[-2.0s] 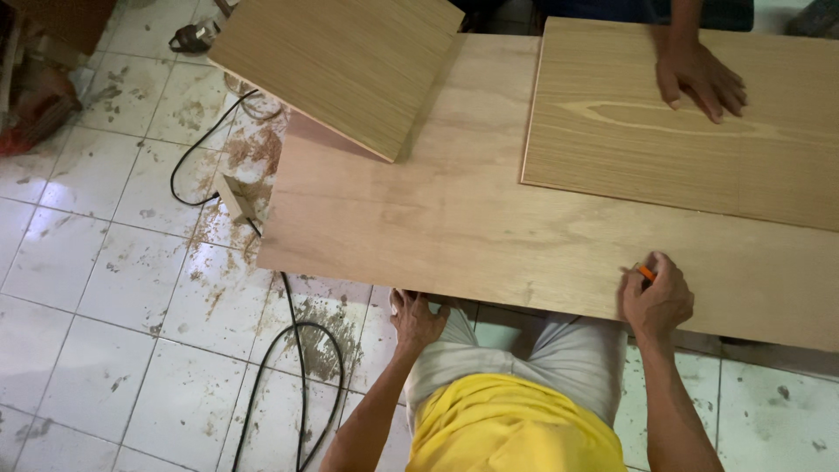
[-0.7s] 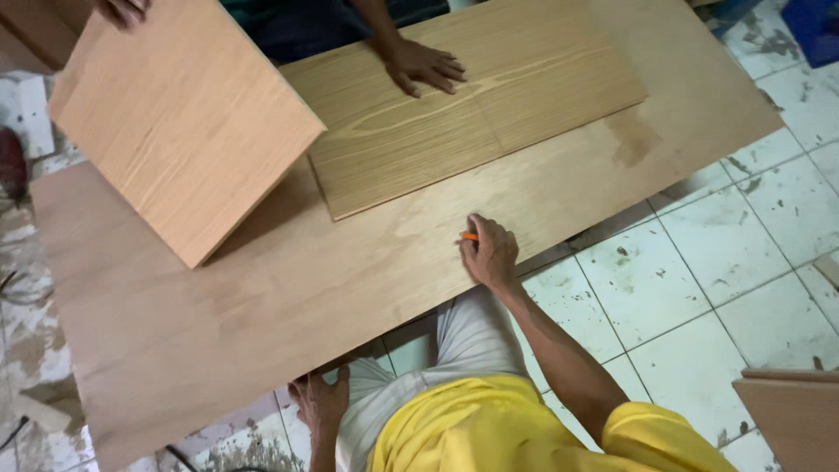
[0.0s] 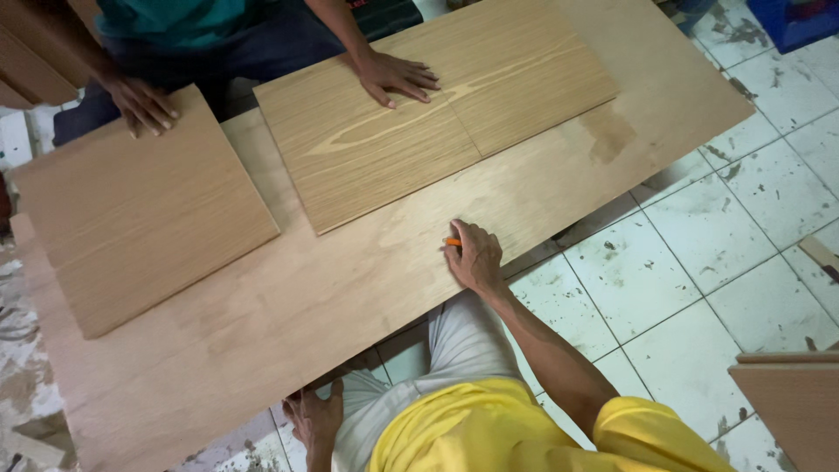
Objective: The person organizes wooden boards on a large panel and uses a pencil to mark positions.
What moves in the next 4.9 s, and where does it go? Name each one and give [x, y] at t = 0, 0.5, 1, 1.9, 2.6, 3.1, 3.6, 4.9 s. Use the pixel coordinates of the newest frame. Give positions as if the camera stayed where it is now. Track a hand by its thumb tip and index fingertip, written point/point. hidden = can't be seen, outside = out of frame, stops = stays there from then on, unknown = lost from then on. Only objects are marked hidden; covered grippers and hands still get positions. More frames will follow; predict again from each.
orange pencil: [452, 243] [550, 139] [551, 172] [513, 222] [512, 220] [513, 219] [524, 221] [576, 99]
square wooden board: [519, 75] [519, 75] [519, 75] [519, 75] hidden hidden hidden [458, 95]
right hand: [453, 250]/[455, 230] [546, 146]/[564, 118] [544, 175]/[563, 151] [517, 214]/[522, 200] [518, 217]/[519, 213] [517, 220]/[521, 209] [527, 225]/[531, 211] [552, 102]/[584, 92]

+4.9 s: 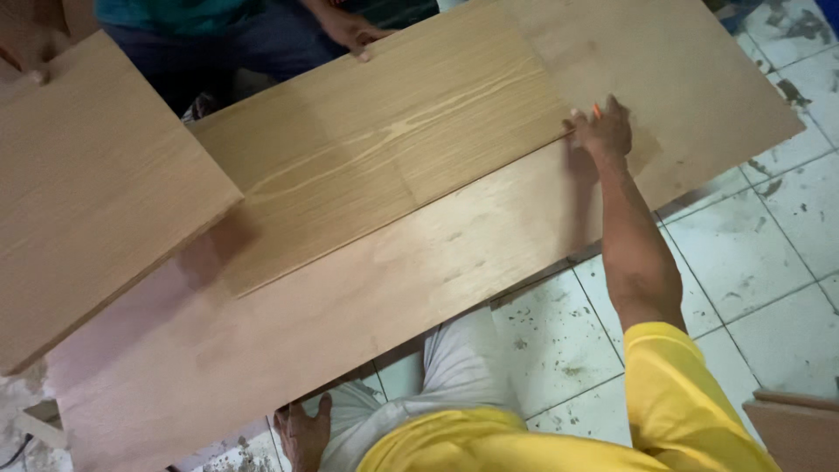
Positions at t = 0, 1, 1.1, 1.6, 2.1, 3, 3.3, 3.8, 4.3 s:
orange pencil: [596, 111] [502, 189] [509, 196] [558, 223] [586, 235] stops
square wooden board: [465, 102] [391, 177] [394, 183] [356, 163] stops
right hand: [568, 115]/[606, 103] [482, 195]/[481, 190] [492, 198]/[486, 199] [543, 215]/[523, 220] [565, 229]/[547, 233] stops

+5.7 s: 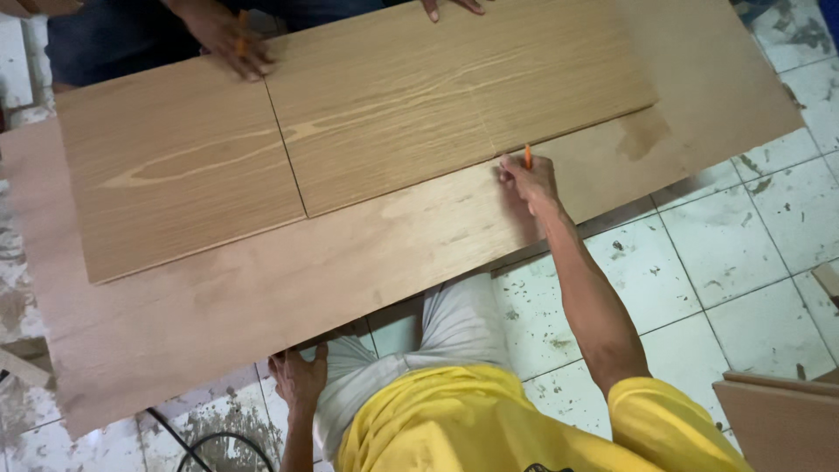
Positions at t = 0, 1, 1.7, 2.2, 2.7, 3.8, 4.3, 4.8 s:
orange pencil: [528, 157] [511, 154] hidden hidden hidden [481, 195] [473, 219] [475, 220]
left hand: [325, 352]/[290, 350] [323, 353]/[288, 346] [328, 349]/[301, 347] [320, 354]/[286, 336] [316, 344]/[281, 330] [320, 343]/[289, 337] stops

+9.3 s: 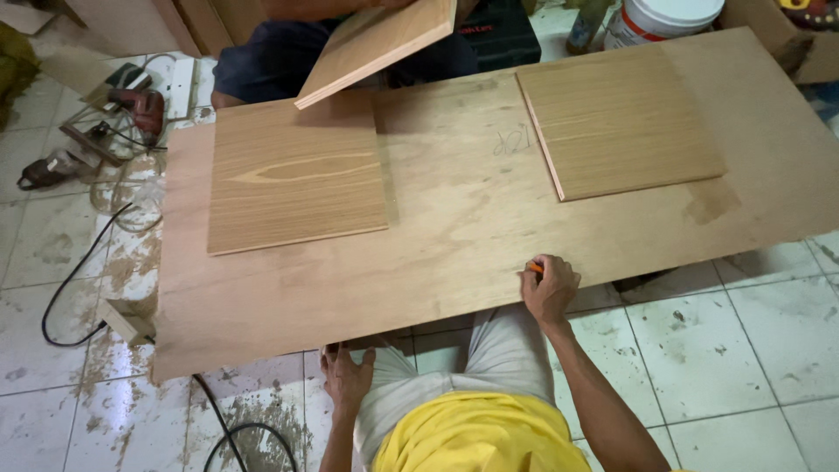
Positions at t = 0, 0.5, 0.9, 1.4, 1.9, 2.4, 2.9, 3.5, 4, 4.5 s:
orange pencil: [535, 267] [535, 268] [536, 267] [535, 267] [536, 267] [537, 267] [538, 267] [537, 267] [537, 268] [611, 231]
left hand: [372, 358]/[345, 349] [372, 359]/[345, 345] [373, 359]/[347, 344] [372, 359]/[346, 344] [365, 360]/[360, 352] [363, 365]/[363, 360] [367, 366]/[369, 361] [374, 364]/[376, 358] [376, 361]/[366, 355] [491, 345]/[491, 337]
right hand: [534, 277]/[536, 272] [535, 274]/[536, 270] [534, 275]/[537, 269] [533, 275]/[536, 269] [534, 276]/[535, 271] [534, 275]/[536, 270] [536, 274]/[538, 270] [535, 277]/[537, 270] [538, 277]/[539, 271] [606, 235]/[605, 242]

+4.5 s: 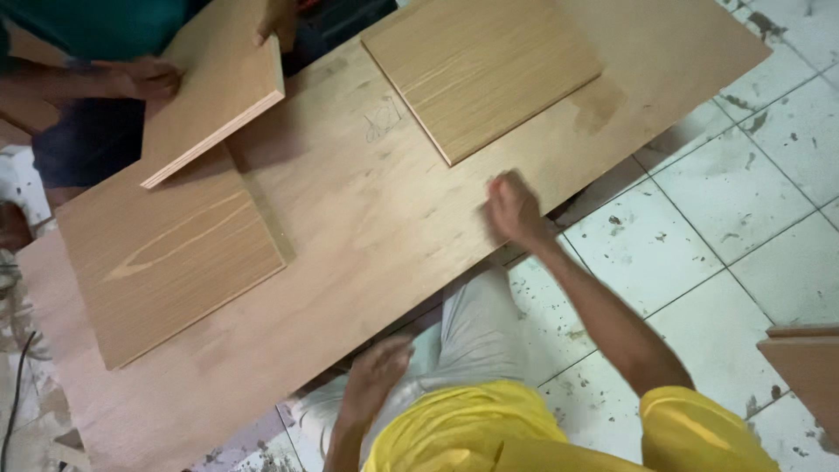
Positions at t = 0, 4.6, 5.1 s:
orange pencil: [497, 187] outside [586, 26]
right hand: [493, 194]/[496, 201] outside [596, 103]/[571, 79]

